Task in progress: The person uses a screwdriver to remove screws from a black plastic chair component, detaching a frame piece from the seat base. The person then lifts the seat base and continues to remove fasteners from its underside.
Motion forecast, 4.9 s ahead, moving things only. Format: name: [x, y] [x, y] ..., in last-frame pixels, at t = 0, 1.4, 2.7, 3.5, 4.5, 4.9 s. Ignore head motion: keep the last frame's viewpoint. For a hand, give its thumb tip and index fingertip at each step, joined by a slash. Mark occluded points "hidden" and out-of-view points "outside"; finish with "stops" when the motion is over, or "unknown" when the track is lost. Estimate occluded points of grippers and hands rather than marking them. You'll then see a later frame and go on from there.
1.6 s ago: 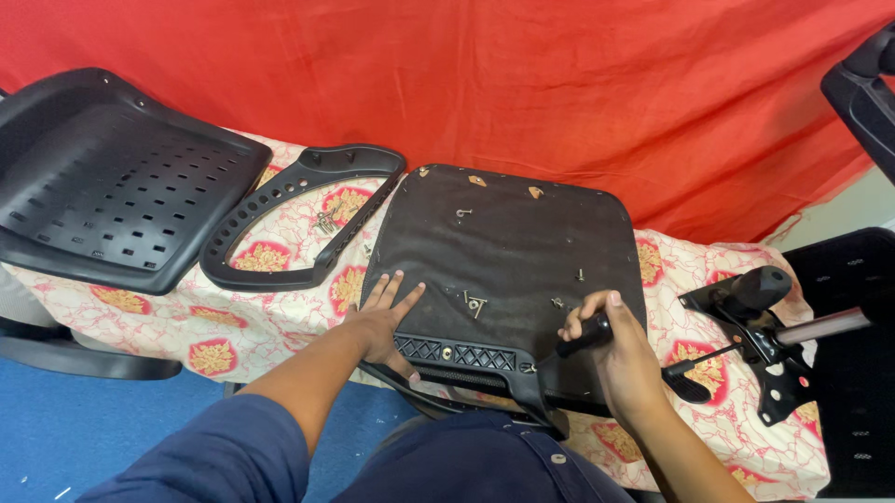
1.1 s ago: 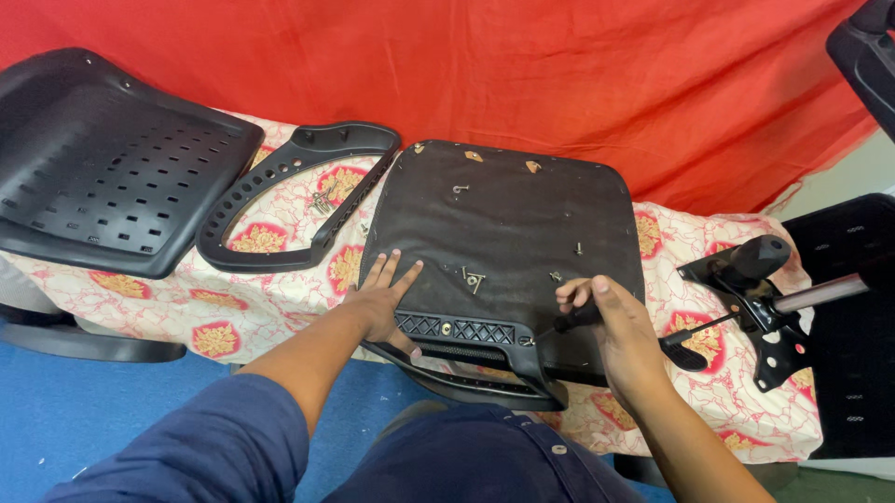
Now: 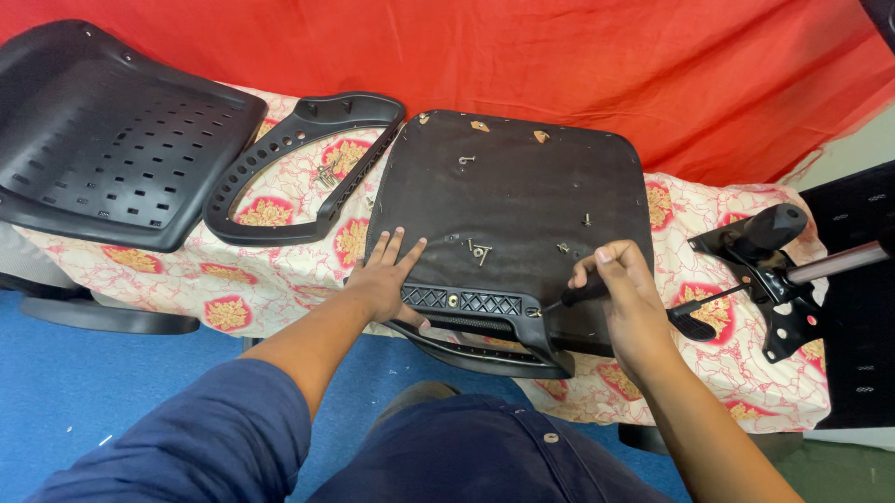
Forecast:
black-handled screwdriver: [579, 293] [571, 288] [587, 282] [605, 279] [625, 286] [611, 283]
left hand: [422, 334]/[422, 239] [466, 267]/[430, 287] [465, 280]/[441, 291] [460, 274]/[436, 285] stops
right hand: [601, 252]/[595, 261] [583, 248]/[574, 258] [620, 236]/[578, 269] [652, 228]/[627, 253] [707, 241]/[663, 265] [693, 244]/[646, 261]

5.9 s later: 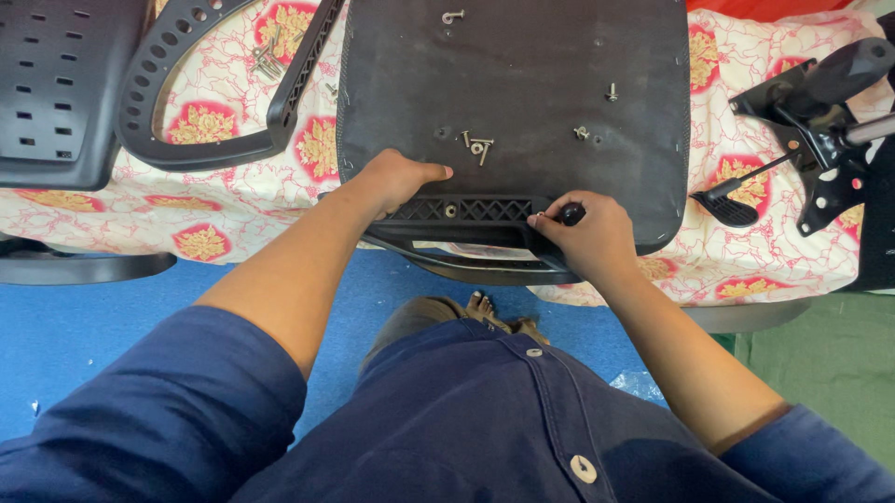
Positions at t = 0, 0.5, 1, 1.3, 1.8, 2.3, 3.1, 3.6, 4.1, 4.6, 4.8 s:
black-handled screwdriver: [571, 214] [581, 203] [604, 194] [570, 216] [558, 223] [554, 222] [556, 223] [569, 224] [577, 216] stops
black plastic armrest with silver trim: [464, 239] [461, 239] [464, 240] [464, 238] [464, 235] [463, 233] [461, 237] [451, 241] [349, 242] [251, 219] [190, 177]
long metal screw: [540, 215] [546, 204] [570, 150] stops
left hand: [448, 173]/[414, 194] [446, 172]/[416, 193] [446, 172]/[416, 194] [446, 172]/[413, 195] [447, 176]/[419, 191] [448, 213]/[401, 210] [387, 226]/[403, 189] [383, 247]/[396, 205] [271, 279]/[281, 229] [118, 264]/[112, 198] [48, 227]/[34, 149]
right hand: [533, 221]/[551, 222] [553, 210]/[557, 202] [567, 197]/[588, 171] [529, 244]/[562, 206] [527, 263]/[542, 190] [528, 254]/[541, 186] [532, 259]/[542, 191] [527, 263]/[548, 197] [562, 179]/[557, 203] stops

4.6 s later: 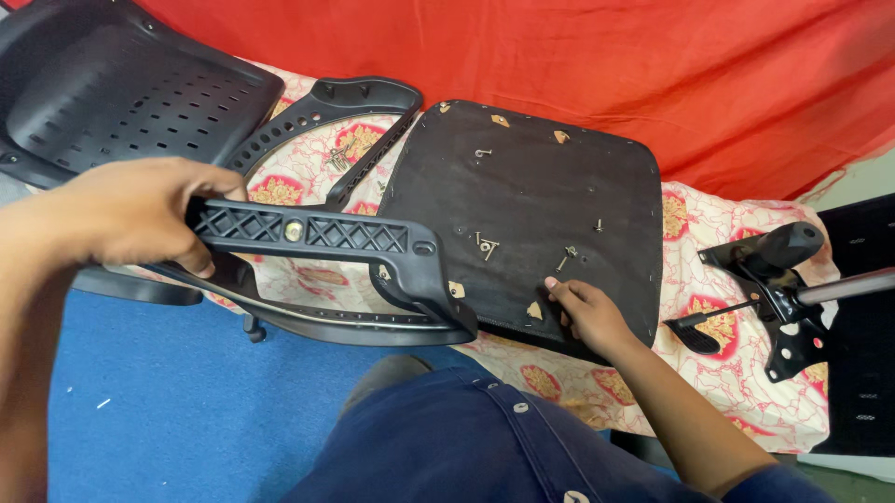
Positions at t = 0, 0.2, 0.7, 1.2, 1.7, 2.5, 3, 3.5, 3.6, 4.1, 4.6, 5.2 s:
black-handled screwdriver: [566, 319] [565, 319] [564, 319] [561, 303] [565, 305] [562, 303] [561, 305] [564, 304] [564, 303] [589, 326] [622, 295] [603, 285]
black plastic armrest with silver trim: [301, 268] [264, 228] [235, 85] [255, 94] [287, 122] [303, 139] [295, 135] stops
bunch of metal screws and washers: [485, 246] [485, 246] [485, 246] [485, 246] [485, 246] [485, 246] [485, 246] [485, 246] [485, 246] [485, 246] [493, 250] [502, 256]
left hand: [204, 277]/[217, 229] [163, 240]/[178, 187] [123, 112]/[91, 79] [172, 113]/[164, 97] [214, 124]/[213, 118] [241, 139]/[225, 122] [318, 164]/[311, 117] [428, 275]/[436, 226] [436, 287]/[440, 236] [479, 275]/[484, 231] [495, 259]/[513, 248] [491, 260]/[504, 254]
right hand: [550, 281]/[552, 305] [550, 283]/[551, 305] [546, 283]/[552, 311] [532, 288]/[562, 305] [534, 288]/[563, 309] [533, 288]/[561, 308] [533, 295]/[561, 306] [538, 301]/[563, 306] [539, 300]/[562, 304] [559, 302]/[567, 305] [620, 274]/[636, 246] [575, 277]/[561, 247]

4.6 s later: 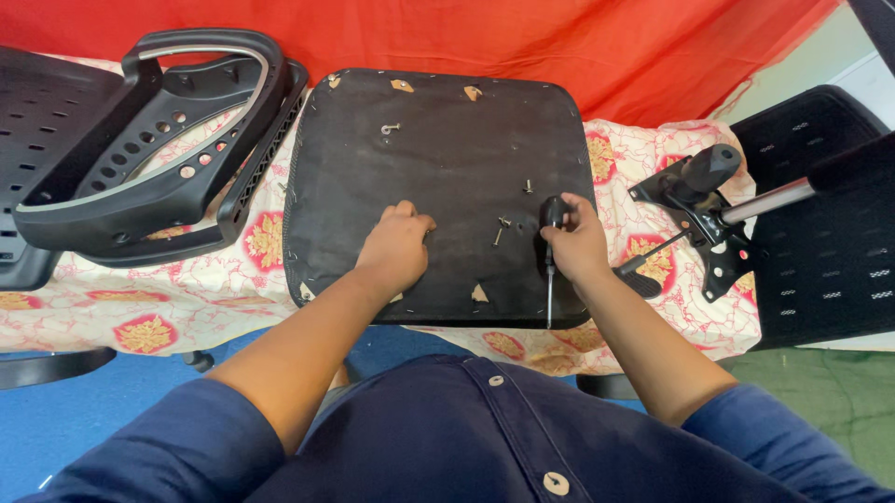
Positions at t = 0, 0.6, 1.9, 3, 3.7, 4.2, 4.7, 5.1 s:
black-handled screwdriver: [551, 251] [534, 242] stops
bunch of metal screws and washers: [414, 239] [422, 241] [424, 251] [377, 257] [367, 261] [367, 254] [323, 232] [285, 217]
left hand: [414, 246]/[431, 229] [411, 248]/[423, 239] [410, 265]/[421, 252] [387, 242]/[387, 238] [368, 249]/[381, 242] [360, 206]/[378, 223] [325, 196]/[333, 211] [290, 184]/[290, 201]
right hand: [544, 232]/[555, 200] [498, 247]/[478, 219] [506, 245]/[502, 238] [465, 269]/[466, 241] [463, 255]/[461, 251] [351, 226]/[350, 226] [319, 183]/[319, 157] [341, 182]/[341, 136]

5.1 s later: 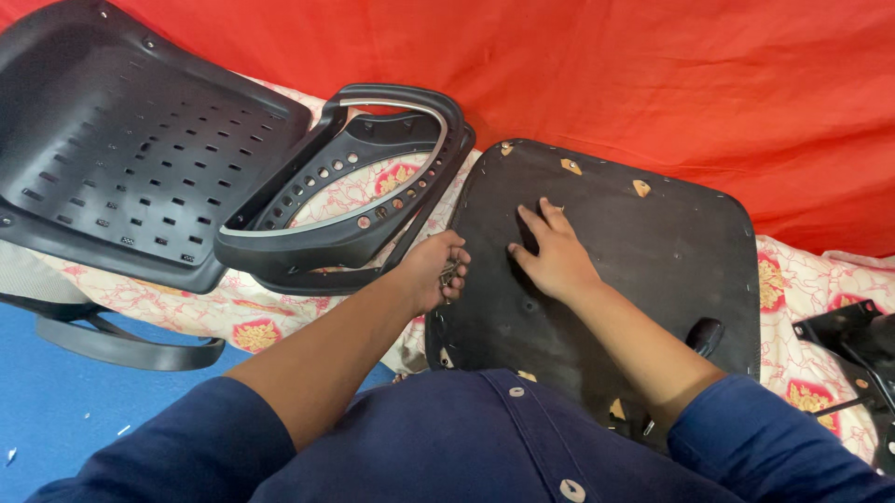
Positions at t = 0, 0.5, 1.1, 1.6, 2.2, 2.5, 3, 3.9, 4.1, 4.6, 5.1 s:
black-handled screwdriver: [696, 349] [696, 349] [696, 349] [696, 349] [696, 349] [696, 349] [696, 349] [669, 350] [696, 343] [759, 323] [758, 305]
black padded seat base: [598, 291] [598, 291] [598, 291] [598, 291] [598, 291] [598, 291] [598, 291] [577, 275] [581, 273] [569, 278] [563, 278]
bunch of metal screws and washers: [449, 271] [430, 254] hidden hidden hidden hidden [421, 248] stops
left hand: [460, 241]/[459, 258] [443, 222]/[441, 239] [459, 208]/[452, 225] [461, 215]/[457, 217] [458, 227]/[451, 213] [447, 236]/[446, 224] [451, 272]/[436, 248] [461, 274]/[427, 281] [465, 269]/[427, 280] [471, 272]/[422, 274] [457, 248]/[425, 275]
right hand: [513, 251]/[523, 208] [509, 268]/[518, 225] [504, 276]/[515, 238] [542, 229]/[542, 199] [461, 260]/[458, 233] [469, 257]/[472, 210] [565, 267]/[575, 241] [682, 341]/[720, 305] [730, 307]/[721, 303] [747, 284]/[744, 296] [729, 283]/[724, 293]

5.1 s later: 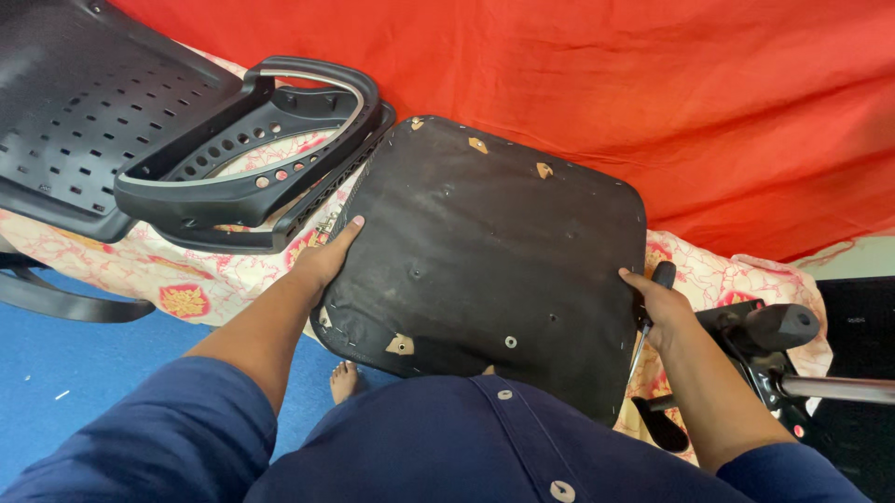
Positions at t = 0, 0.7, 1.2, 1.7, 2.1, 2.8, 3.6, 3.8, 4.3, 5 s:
black-handled screwdriver: [656, 296] [668, 283] [665, 286] [648, 343] [671, 389] [572, 448] [706, 259] [708, 255] [683, 245] [698, 259]
black padded seat base: [484, 265] [484, 258] [481, 247] [485, 248] [521, 260] [520, 239] [513, 242] [507, 238] [491, 251] [499, 242]
left hand: [361, 223]/[339, 253] [356, 229]/[337, 244] [347, 188]/[336, 206] [355, 161]/[350, 184] [405, 154]/[382, 169] [495, 101]/[438, 106] [476, 116]/[419, 113] [459, 114]/[411, 113] [338, 184]/[307, 188] [337, 214]/[354, 235]
right hand: [624, 272]/[624, 282] [636, 261]/[643, 277] [645, 254]/[642, 275] [659, 273]/[631, 284] [676, 347]/[652, 341] [595, 391]/[577, 410] [657, 249]/[657, 244] [655, 238]/[656, 240] [627, 223]/[654, 248] [643, 230]/[667, 260]

